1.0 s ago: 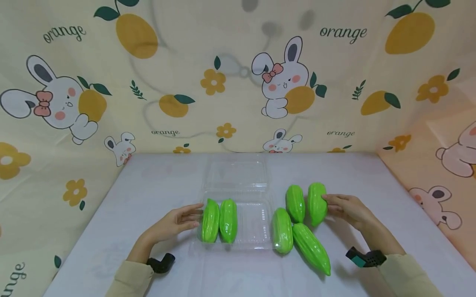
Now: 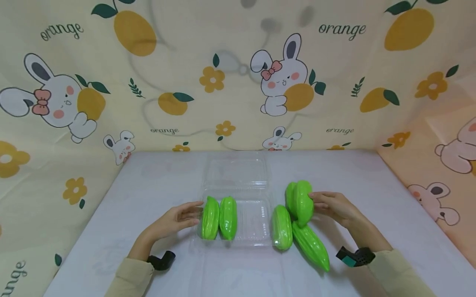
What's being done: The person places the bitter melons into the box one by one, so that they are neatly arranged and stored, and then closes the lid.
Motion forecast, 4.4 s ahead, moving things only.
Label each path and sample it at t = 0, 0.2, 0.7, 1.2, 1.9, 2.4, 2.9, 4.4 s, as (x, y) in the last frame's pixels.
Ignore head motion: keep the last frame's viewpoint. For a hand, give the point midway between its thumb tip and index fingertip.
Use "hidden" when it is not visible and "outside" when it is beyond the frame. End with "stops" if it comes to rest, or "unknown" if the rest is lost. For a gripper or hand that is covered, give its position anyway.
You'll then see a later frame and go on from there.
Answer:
green bitter melon: (303, 203) (301, 204) (294, 206) (288, 206) (281, 206) (278, 206) (272, 206) (249, 210)
right hand: (314, 195) (312, 197) (304, 197) (299, 196) (290, 199) (286, 199) (282, 197) (259, 200)

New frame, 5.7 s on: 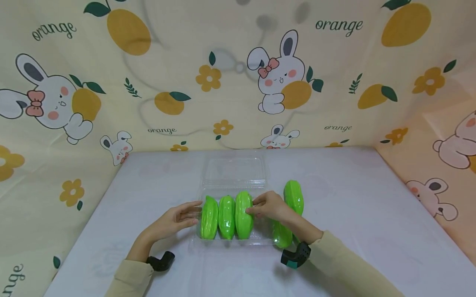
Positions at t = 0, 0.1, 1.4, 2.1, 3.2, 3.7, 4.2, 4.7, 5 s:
right hand: (254, 208) (254, 208) (257, 210) (266, 204) (290, 192) (300, 185) (304, 183) stops

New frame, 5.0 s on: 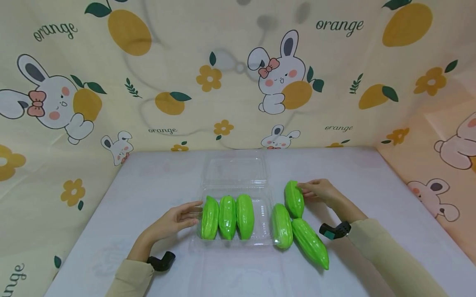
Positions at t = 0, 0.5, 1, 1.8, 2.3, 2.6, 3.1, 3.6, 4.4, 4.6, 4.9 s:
green bitter melon: (295, 200) (294, 200) (294, 199) (296, 193) (296, 192) (293, 192) (288, 194) (284, 196) (277, 199) (274, 200) (271, 203)
right hand: (304, 187) (301, 189) (301, 189) (303, 182) (303, 181) (300, 181) (296, 182) (291, 185) (283, 188) (281, 189) (279, 191)

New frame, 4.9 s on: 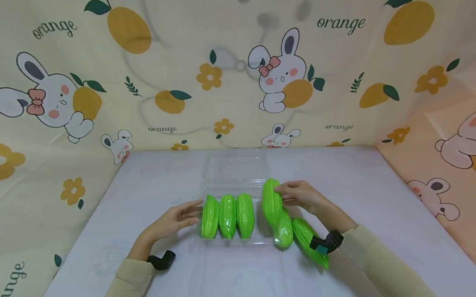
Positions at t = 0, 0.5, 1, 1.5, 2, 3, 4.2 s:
green bitter melon: (271, 202) (266, 205) (265, 207) (264, 209) stops
right hand: (280, 190) (274, 192) (273, 194) (271, 197) (270, 198) (271, 196) (287, 197)

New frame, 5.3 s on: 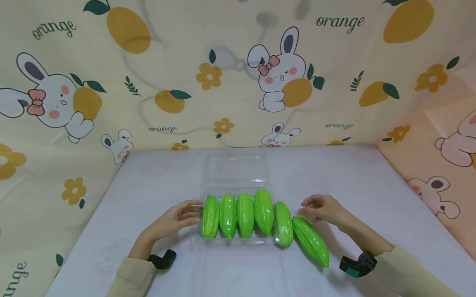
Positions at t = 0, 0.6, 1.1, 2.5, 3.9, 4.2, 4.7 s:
long green bitter melon: (311, 241) (311, 241) (311, 241) (309, 229) (292, 214) (285, 212) (279, 211)
right hand: (305, 210) (306, 219) (305, 224) (307, 212) (293, 196) (287, 195) (281, 193)

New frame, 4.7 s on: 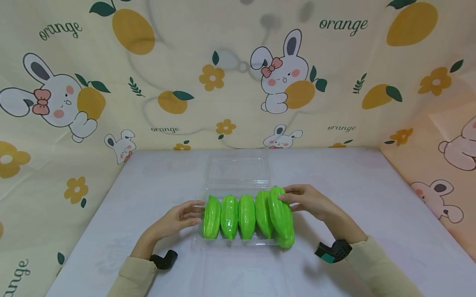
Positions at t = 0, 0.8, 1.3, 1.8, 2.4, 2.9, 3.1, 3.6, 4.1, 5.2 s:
long green bitter melon: (280, 213) (268, 212) (263, 211) (254, 210) (244, 210) (235, 210) (232, 211) (225, 212) (220, 211) (217, 212)
right hand: (283, 195) (273, 195) (267, 192) (260, 192) (251, 190) (243, 192) (240, 193) (232, 195) (228, 193) (225, 194)

